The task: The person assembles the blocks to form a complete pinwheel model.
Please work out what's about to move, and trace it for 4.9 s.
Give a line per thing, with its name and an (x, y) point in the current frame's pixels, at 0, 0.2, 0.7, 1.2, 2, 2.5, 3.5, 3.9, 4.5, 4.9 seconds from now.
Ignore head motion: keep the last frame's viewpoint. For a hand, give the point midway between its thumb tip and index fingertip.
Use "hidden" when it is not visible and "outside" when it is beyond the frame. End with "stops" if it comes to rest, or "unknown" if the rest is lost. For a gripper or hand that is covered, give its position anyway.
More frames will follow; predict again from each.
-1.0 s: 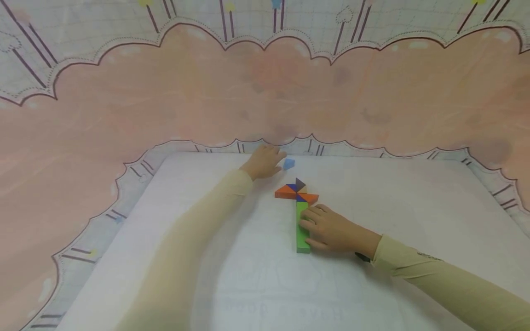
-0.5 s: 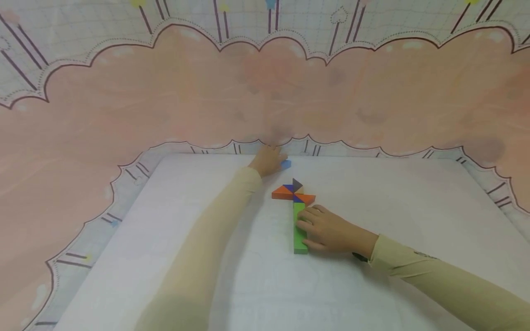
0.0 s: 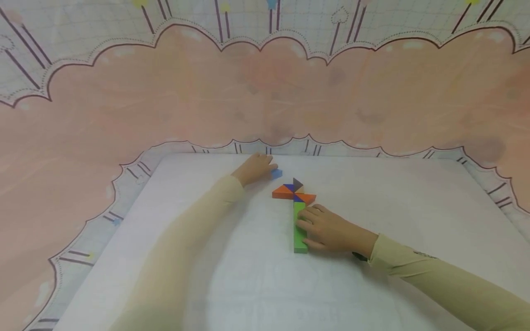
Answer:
small light blue triangular block: (277, 174) (270, 181) (263, 198) (279, 207) (284, 204) (287, 201) stops
teal triangular block: hidden hidden (257, 166) (257, 166) (257, 166) (257, 166) (257, 166) (257, 165) (258, 168) (256, 178)
left hand: (269, 170) (262, 178) (255, 197) (271, 207) (278, 201) (281, 198) (254, 169) (250, 163) (250, 166) (249, 177)

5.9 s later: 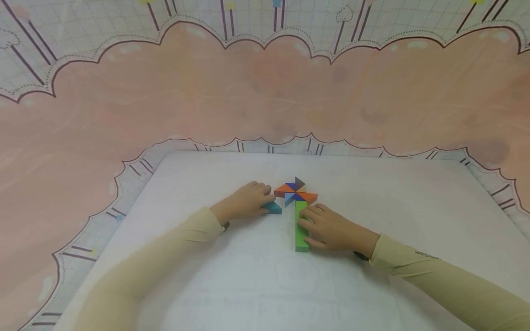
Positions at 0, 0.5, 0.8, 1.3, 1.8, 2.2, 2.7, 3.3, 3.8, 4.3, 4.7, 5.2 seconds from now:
teal triangular block: (272, 208) (274, 207) (276, 207) (272, 211) (273, 213) (274, 213) (280, 216) (286, 210) stops
left hand: (266, 207) (270, 205) (269, 206) (264, 208) (272, 211) (270, 210) (271, 209) (277, 212) (276, 210) (280, 205) (281, 199) (277, 201)

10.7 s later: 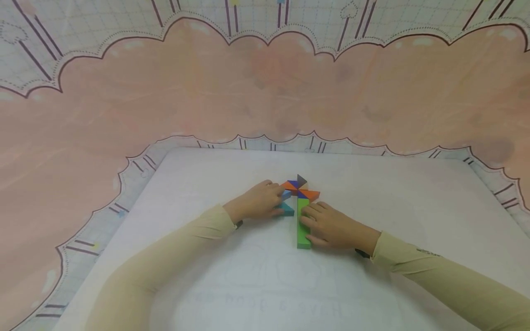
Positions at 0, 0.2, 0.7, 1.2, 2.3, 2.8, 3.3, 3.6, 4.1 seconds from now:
teal triangular block: (286, 210) (283, 211) (287, 212) (293, 206) stops

